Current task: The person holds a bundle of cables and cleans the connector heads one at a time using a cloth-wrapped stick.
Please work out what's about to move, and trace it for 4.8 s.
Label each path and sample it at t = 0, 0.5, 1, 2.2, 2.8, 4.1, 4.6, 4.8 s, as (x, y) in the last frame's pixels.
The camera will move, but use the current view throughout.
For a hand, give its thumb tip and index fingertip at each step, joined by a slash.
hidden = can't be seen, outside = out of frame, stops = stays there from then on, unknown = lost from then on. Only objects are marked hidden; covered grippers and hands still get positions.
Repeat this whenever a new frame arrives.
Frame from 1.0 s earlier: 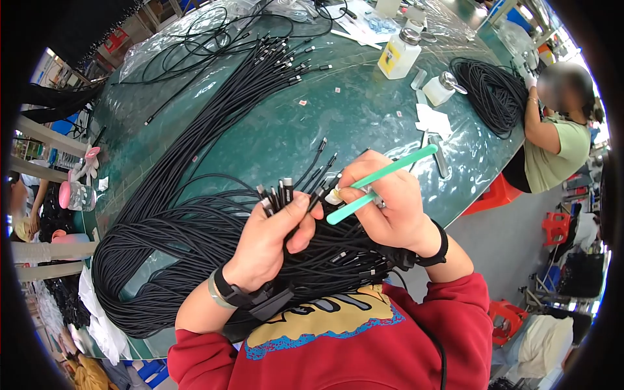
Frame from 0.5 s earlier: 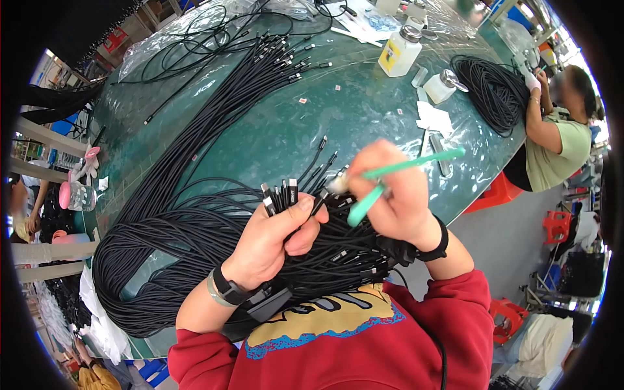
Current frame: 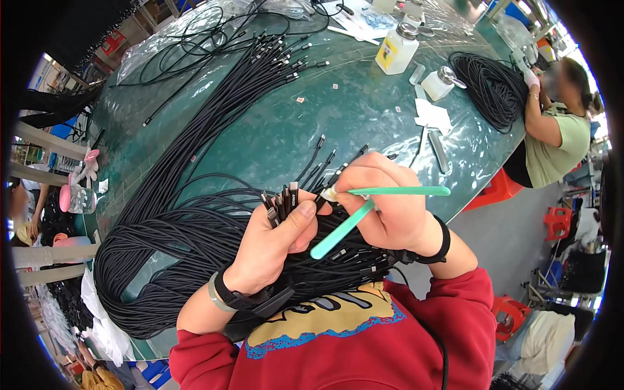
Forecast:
green stick wrapped in white cloth: (384, 191) (392, 124) (415, 141) (390, 176) (379, 159) (379, 159) (385, 154) (404, 149)
green stick with yellowish cloth tip: (343, 230) (374, 141) (390, 117) stops
left hand: (309, 200)/(324, 208) (312, 201)/(326, 212) (316, 202)/(330, 210) (320, 205)/(329, 214) (318, 204)/(328, 212) (315, 201)/(325, 212) (309, 199)/(321, 219) (317, 206)/(335, 217)
right hand: (345, 196)/(344, 188) (377, 149)/(377, 140) (392, 142)/(377, 168) (340, 184)/(342, 182) (356, 168)/(350, 180) (349, 187)/(345, 177) (348, 182)/(345, 170) (370, 174)/(366, 162)

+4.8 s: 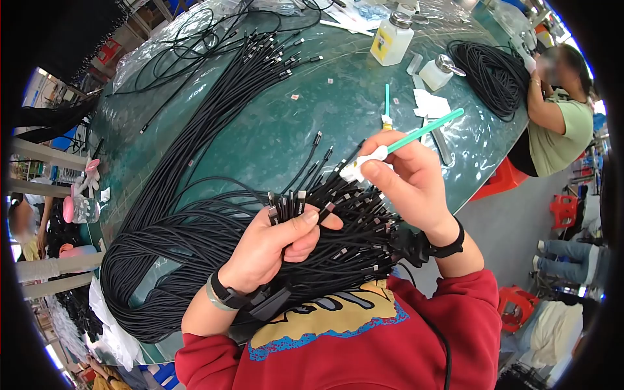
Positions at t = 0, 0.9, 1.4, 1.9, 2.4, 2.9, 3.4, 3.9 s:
bundle of black cables: (289, 208) (273, 230) (274, 225) (286, 247) (286, 199) (288, 210) stops
green stick wrapped in white cloth: (400, 143) (390, 184) (391, 196) (391, 183) (407, 162) (401, 157) (397, 158) (397, 161)
left hand: (311, 208)/(331, 218) (320, 224)/(317, 211) (316, 221)/(317, 211) (321, 228)/(320, 209) (304, 194)/(325, 185) (316, 204)/(336, 196) (319, 205)/(337, 195) (320, 209)/(336, 202)
right hand: (365, 172)/(360, 160) (348, 205)/(348, 194) (349, 204)/(348, 193) (354, 207)/(356, 194) (373, 187)/(371, 171) (374, 178)/(371, 167) (369, 180)/(367, 169) (371, 183)/(368, 171)

